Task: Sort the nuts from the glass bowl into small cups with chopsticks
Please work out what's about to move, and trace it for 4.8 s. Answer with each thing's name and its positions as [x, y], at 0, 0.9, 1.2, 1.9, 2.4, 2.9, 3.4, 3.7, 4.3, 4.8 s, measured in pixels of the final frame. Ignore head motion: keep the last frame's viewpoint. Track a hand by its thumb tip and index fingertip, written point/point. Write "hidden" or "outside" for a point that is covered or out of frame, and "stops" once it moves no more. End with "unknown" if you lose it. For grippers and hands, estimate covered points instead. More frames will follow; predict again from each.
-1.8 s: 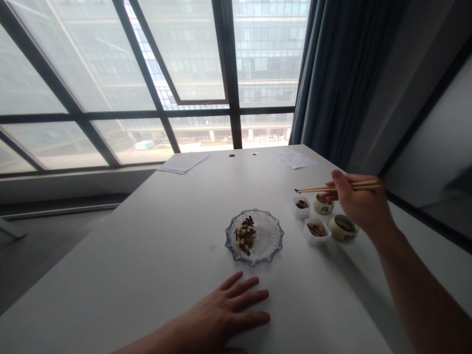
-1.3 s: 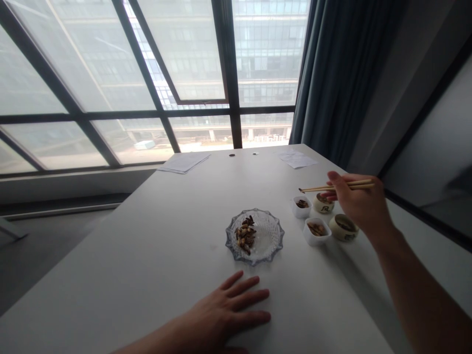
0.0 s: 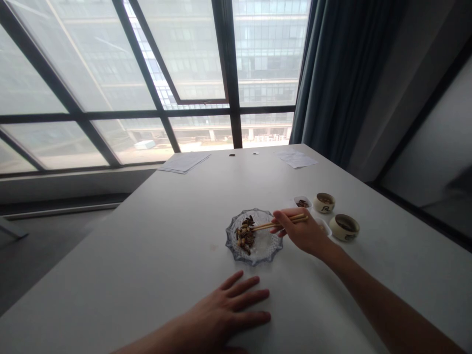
pair of wooden chopsticks: [277, 223] [338, 189] [336, 188] [281, 225] [284, 222] [346, 187] [339, 188] [317, 198] [279, 225] [280, 224]
right hand: [272, 213]/[271, 227] [328, 171]/[328, 187] [324, 174]/[324, 187] [273, 216]/[276, 231] [280, 202]/[282, 224] [345, 165]/[336, 185] [331, 169]/[329, 186] [310, 180]/[307, 195] [273, 210]/[274, 229] [273, 208]/[275, 227]

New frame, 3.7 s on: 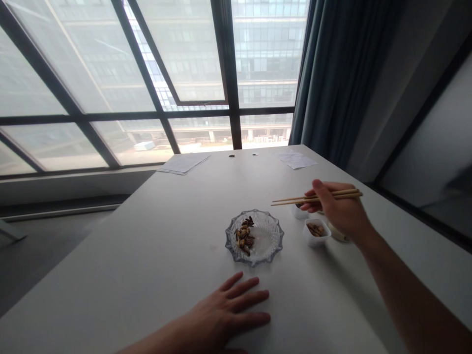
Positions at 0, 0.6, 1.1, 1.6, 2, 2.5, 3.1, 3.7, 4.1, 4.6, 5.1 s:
pair of wooden chopsticks: [316, 199] [278, 226] [279, 225] [338, 189] [331, 189] [298, 208] [277, 224] [287, 218] [368, 196] [358, 194] [276, 223]
right hand: [309, 181]/[306, 195] [272, 211]/[274, 230] [272, 209]/[275, 227] [333, 169]/[327, 187] [323, 174]/[322, 189] [291, 195]/[290, 208] [268, 218]/[273, 233] [279, 206]/[279, 219] [346, 177]/[350, 191] [340, 175]/[338, 189] [268, 220]/[270, 232]

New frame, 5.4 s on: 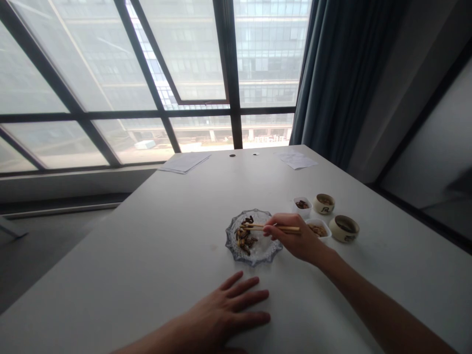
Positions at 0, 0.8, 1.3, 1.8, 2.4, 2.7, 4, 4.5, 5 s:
pair of wooden chopsticks: [271, 228] [304, 208] [366, 208] [366, 202] [287, 221] [275, 229] [381, 210] hidden hidden
right hand: [262, 226]/[266, 237] [293, 198]/[291, 211] [342, 195]/[348, 206] [345, 188]/[345, 198] [276, 217]/[276, 228] [265, 229]/[267, 238] [351, 200]/[351, 209] unknown

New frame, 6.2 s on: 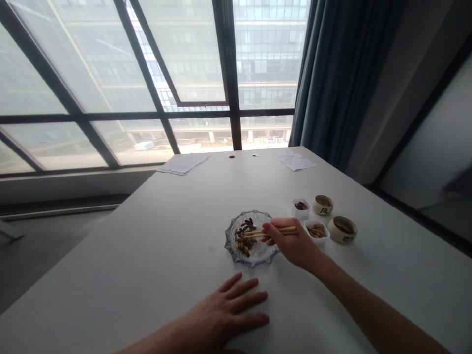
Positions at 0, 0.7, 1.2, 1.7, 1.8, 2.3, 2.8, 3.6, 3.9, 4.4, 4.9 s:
pair of wooden chopsticks: [268, 233] [388, 198] [380, 211] [324, 212] [291, 229] [269, 242] [273, 239] [365, 217] [369, 213] [292, 225] [268, 236]
right hand: [262, 223]/[262, 239] [364, 183]/[363, 193] [350, 200]/[356, 209] [306, 201]/[303, 214] [279, 223]/[280, 238] [260, 245]/[261, 254] [266, 231]/[269, 247] [341, 204]/[345, 219] [343, 203]/[348, 217] [280, 213]/[277, 225] [260, 223]/[260, 240]

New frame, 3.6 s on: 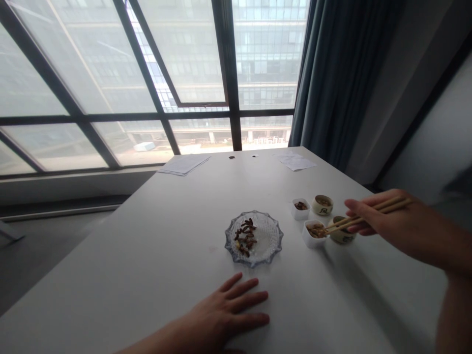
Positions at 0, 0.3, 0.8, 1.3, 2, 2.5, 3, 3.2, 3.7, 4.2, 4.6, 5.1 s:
pair of wooden chopsticks: [365, 216] [368, 212] [292, 225] [268, 236] [328, 204] [359, 209] [355, 204] [315, 212] [279, 227] [280, 226] [301, 208] [337, 190]
right hand: [341, 203]/[345, 218] [343, 203]/[348, 216] [280, 213]/[277, 225] [260, 223]/[260, 240] [313, 187]/[310, 202] [338, 196]/[342, 208] [331, 193]/[331, 203] [299, 204]/[297, 214] [269, 220]/[272, 233] [272, 213]/[274, 230] [295, 191]/[293, 208] [330, 172]/[328, 188]

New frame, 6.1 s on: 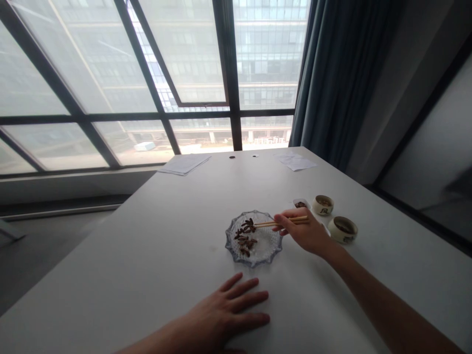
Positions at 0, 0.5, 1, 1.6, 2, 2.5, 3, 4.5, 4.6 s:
pair of wooden chopsticks: [281, 222] [285, 218] [338, 191] [323, 195] [284, 217] [276, 226] [289, 218] [288, 220] [283, 223]
right hand: [272, 216]/[273, 226] [279, 205]/[279, 218] [326, 177]/[326, 188] [309, 188]/[309, 190] [279, 205]/[278, 215] [268, 220]/[270, 235] [281, 209]/[280, 225] [277, 212]/[278, 224] [273, 215]/[275, 228]

